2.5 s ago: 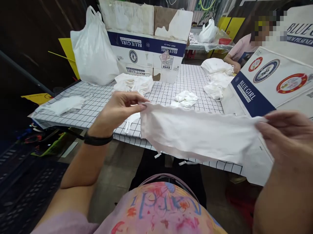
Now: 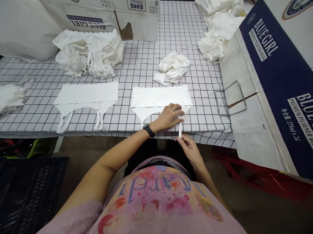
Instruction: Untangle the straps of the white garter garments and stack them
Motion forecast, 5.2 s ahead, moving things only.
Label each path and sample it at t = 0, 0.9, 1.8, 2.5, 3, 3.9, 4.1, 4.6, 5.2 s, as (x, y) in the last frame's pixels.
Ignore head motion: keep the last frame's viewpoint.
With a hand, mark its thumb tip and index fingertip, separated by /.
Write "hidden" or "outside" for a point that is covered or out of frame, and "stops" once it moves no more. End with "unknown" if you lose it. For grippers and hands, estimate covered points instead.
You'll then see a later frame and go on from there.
left hand: (184, 119)/(184, 115) (184, 120)/(184, 115) (182, 135)/(184, 136) (176, 122)/(177, 122) (176, 117)/(175, 117) (172, 103)/(172, 105) (173, 103)/(172, 105) (173, 101)/(171, 107) (172, 100)/(170, 109)
right hand: (177, 137)/(175, 142) (209, 180)/(201, 169) (183, 136)/(179, 134) (176, 122)/(172, 123) (176, 119)/(172, 117) (175, 104)/(175, 109) stops

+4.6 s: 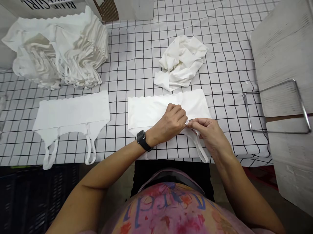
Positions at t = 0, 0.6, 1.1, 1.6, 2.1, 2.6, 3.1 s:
left hand: (185, 118)/(182, 125) (185, 118)/(181, 128) (184, 118)/(181, 128) (185, 119)/(181, 128) (183, 118)/(180, 125) (182, 135)/(185, 133) (136, 172)/(141, 169)
right hand: (187, 122)/(188, 129) (189, 122)/(190, 128) (188, 122)/(189, 127) (189, 120)/(189, 124) (190, 128)/(190, 128) (211, 168)/(211, 162) (150, 165)/(151, 164)

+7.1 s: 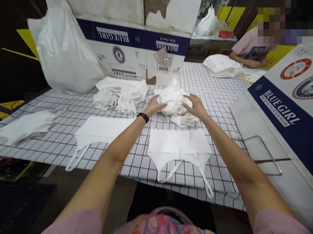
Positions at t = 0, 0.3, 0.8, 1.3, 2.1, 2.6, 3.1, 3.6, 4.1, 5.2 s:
left hand: (168, 104)/(160, 94) (164, 135)/(165, 133) (175, 179)/(172, 180) (168, 191)/(169, 192) (161, 203)/(167, 197) (161, 202)/(165, 199) (165, 205)/(167, 202) (179, 196)/(178, 191) (174, 195)/(180, 196) (179, 206)/(178, 208)
right hand: (183, 102)/(184, 95) (203, 153)/(200, 146) (185, 164)/(185, 169) (173, 173)/(170, 170) outside (177, 221)/(169, 218) (180, 192)/(177, 188) (181, 190)/(177, 184) (184, 206)/(184, 207) (180, 201)/(175, 199)

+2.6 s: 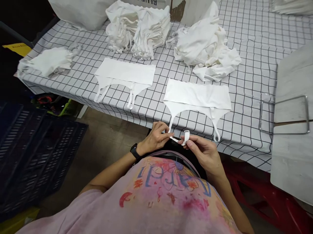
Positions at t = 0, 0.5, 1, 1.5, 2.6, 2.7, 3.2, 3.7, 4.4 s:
left hand: (171, 136)/(175, 135) (174, 138)/(176, 137) (190, 130)/(190, 127) (187, 127)/(193, 127) (189, 135)/(187, 137) (189, 134)/(188, 136) (185, 124)/(190, 124) (180, 108)/(182, 106) (184, 99)/(184, 100)
right hand: (186, 141)/(180, 139) (193, 126)/(189, 125) (194, 124)/(191, 120) (194, 136)/(195, 134) (192, 131)/(187, 130) (191, 129)/(189, 127) (196, 134)/(195, 132) (189, 116)/(188, 119) (186, 98)/(185, 105)

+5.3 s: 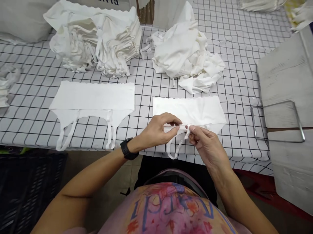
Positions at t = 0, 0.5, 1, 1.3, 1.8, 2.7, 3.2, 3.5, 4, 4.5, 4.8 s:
white garter garment: (188, 116) (192, 121) (190, 116) (188, 114) (187, 114) (186, 114) (189, 115) (190, 116) (194, 118) stops
left hand: (179, 129)/(184, 127) (192, 162)/(190, 163) (177, 122)/(177, 123) (177, 119)/(176, 123) (177, 120)/(174, 128) (175, 118)/(173, 126) (174, 120)/(175, 124) (164, 128)/(172, 124) (164, 145)/(166, 143) (173, 161)/(169, 156) (175, 158)/(172, 157)
right hand: (189, 126)/(188, 130) (192, 147)/(192, 146) (183, 129)/(184, 133) (181, 122)/(182, 126) (180, 122)/(182, 125) (176, 123)/(183, 128) (182, 131)/(185, 137) (222, 130)/(221, 132) (220, 156)/(219, 157) (224, 159)/(224, 160) (195, 159)/(194, 158)

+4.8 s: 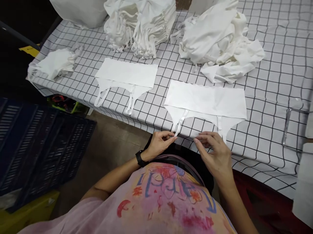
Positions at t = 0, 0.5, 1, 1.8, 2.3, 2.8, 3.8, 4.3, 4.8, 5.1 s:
left hand: (178, 137)/(175, 138) (176, 139)/(176, 140) (174, 138)/(178, 139) (176, 131)/(175, 133) (176, 129)/(172, 131) (183, 116)/(191, 110) (172, 114)/(175, 108) (173, 117)/(176, 115) (172, 95)/(173, 92) (170, 83)/(175, 80)
right hand: (197, 139)/(196, 140) (177, 133)/(180, 135) (180, 132)/(183, 132) (182, 122)/(182, 129) (214, 128)/(213, 125) (230, 122)/(225, 115) (238, 148)/(228, 140) (224, 137)/(219, 131) (241, 102)/(242, 103) (237, 92)/(242, 92)

